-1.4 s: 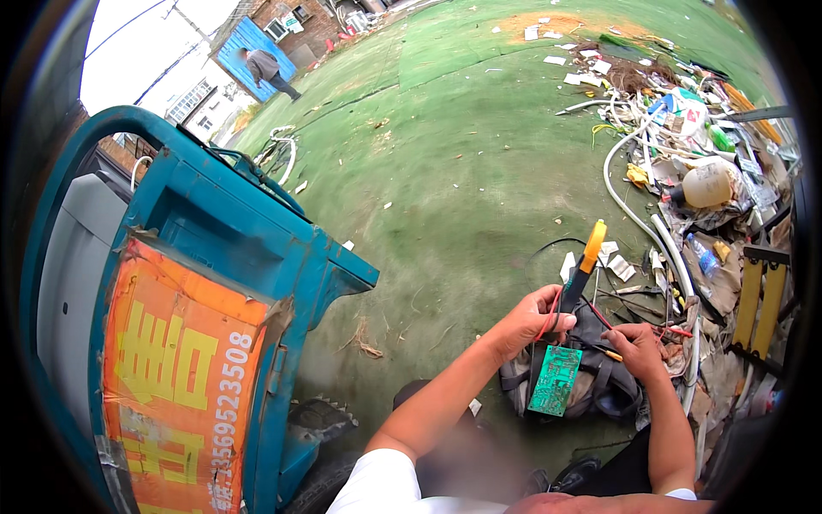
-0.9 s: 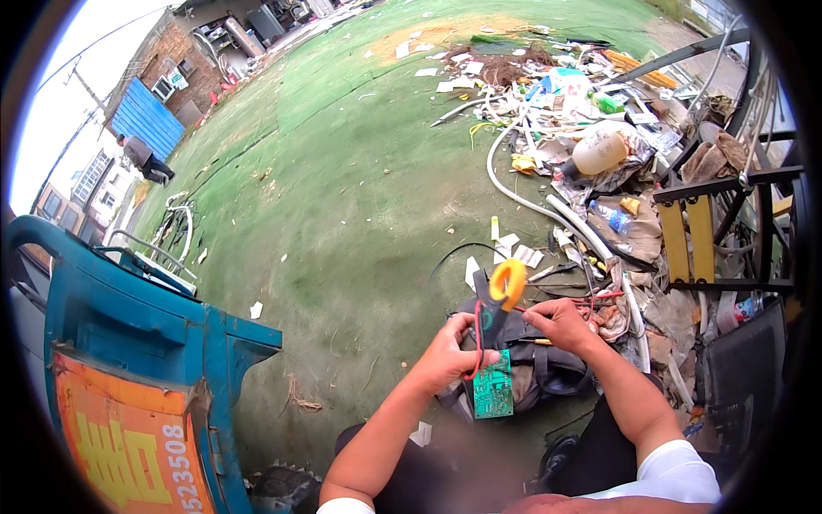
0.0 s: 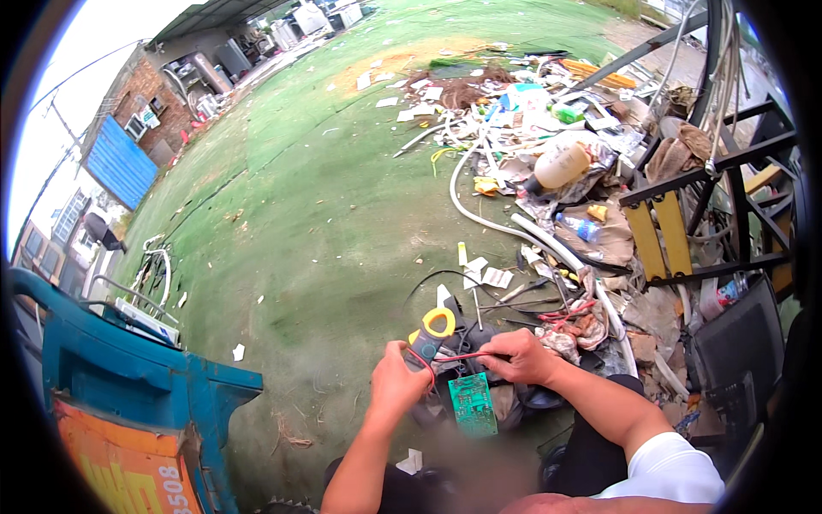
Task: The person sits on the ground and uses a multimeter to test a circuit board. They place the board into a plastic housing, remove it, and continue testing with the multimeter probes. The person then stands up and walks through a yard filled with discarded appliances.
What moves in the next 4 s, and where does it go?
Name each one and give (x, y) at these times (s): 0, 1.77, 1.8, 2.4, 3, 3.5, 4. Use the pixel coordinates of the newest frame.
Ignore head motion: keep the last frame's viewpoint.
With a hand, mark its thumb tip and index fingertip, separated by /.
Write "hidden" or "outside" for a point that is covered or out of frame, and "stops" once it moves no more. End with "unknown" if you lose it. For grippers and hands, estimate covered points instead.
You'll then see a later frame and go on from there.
yellow and black clamp multimeter with leads: (424, 347) (456, 370) (463, 376) (492, 356) (523, 314) (530, 307) (505, 341)
left hand: (432, 371)/(406, 350) (448, 396)/(441, 347) (451, 405)/(450, 354) (485, 378)/(465, 333) (678, 422)/(757, 385) (652, 408)/(726, 382) (483, 374)/(445, 347)
right hand: (483, 362)/(482, 356) (491, 346)/(494, 340) (492, 346)/(494, 340) (486, 343)/(479, 343) (519, 302)/(512, 312) (517, 305)/(513, 313) (494, 335)/(489, 339)

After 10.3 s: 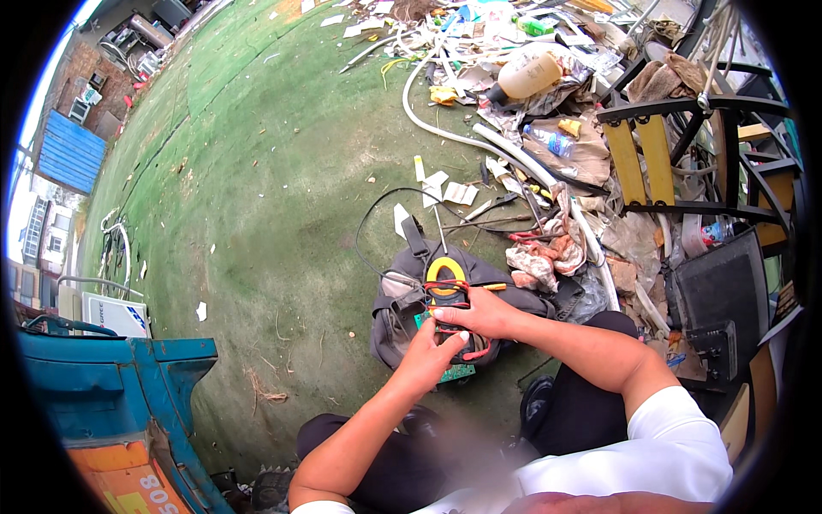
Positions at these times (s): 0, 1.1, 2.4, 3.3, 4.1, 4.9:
yellow and black clamp multimeter with leads: (448, 303) (448, 302) (448, 300) (449, 301) (508, 290) (462, 303)
right hand: (438, 314)/(437, 308) (439, 313)/(437, 308) (439, 313)/(436, 308) (439, 314)/(437, 307) (500, 294)/(519, 283) (710, 298)/(705, 303)

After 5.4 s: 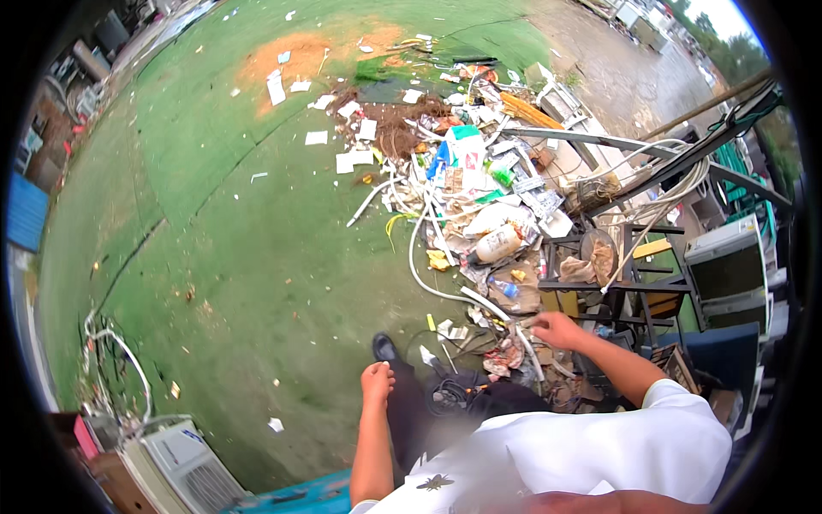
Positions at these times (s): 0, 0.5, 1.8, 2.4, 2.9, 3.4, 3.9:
left hand: (386, 362)/(385, 360) (282, 222)/(281, 229) (451, 16)/(447, 21) outside/(522, 2) (546, 16)/(544, 17) (603, 33)/(601, 34) (616, 53)/(613, 53)
right hand: (534, 332)/(536, 329) (506, 327)/(507, 335) (529, 55)/(531, 61) (529, 43)/(528, 46) (584, 54)/(583, 58) (598, 59)/(596, 62) (653, 80)/(653, 82)

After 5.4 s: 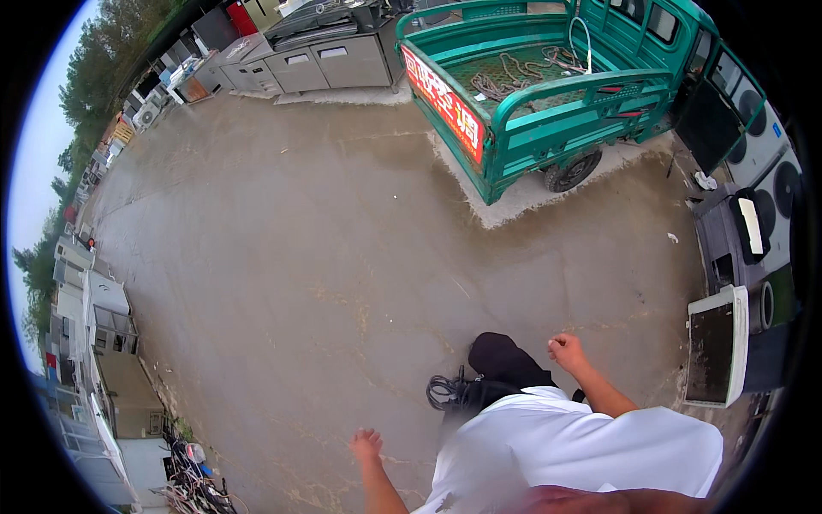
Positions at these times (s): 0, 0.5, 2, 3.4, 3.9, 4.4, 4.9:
left hand: (361, 429)/(361, 428) (328, 292)/(328, 297) (427, 65)/(428, 69) (434, 30)/(434, 33) (471, 5)/(470, 8) (478, 18)/(477, 21) (474, 15)/(473, 17)
right hand: (549, 341)/(548, 343) (420, 159)/(422, 163) (405, 31)/(408, 32) (561, 29)/(568, 33) (553, 25)/(557, 28) (547, 20)/(548, 20) (545, 23)/(547, 23)

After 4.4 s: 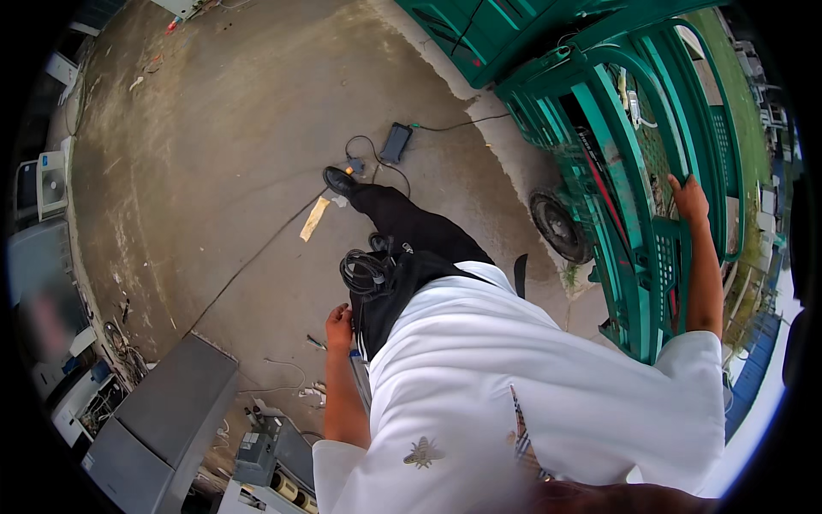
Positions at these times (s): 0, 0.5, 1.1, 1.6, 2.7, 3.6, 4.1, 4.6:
left hand: (347, 306)/(345, 301) (343, 319)/(343, 318) (327, 236)/(326, 236) (336, 237)/(334, 238) (371, 197)/(372, 199) (344, 214)/(344, 216) (311, 211)/(312, 214) (405, 123)/(403, 125)
right hand: (672, 177)/(690, 185) (672, 184)/(689, 191) (671, 184)/(683, 198) (669, 185)/(682, 198) (665, 186)/(681, 198) (669, 191)/(683, 202) (668, 195)/(684, 202) (663, 189)/(680, 204)

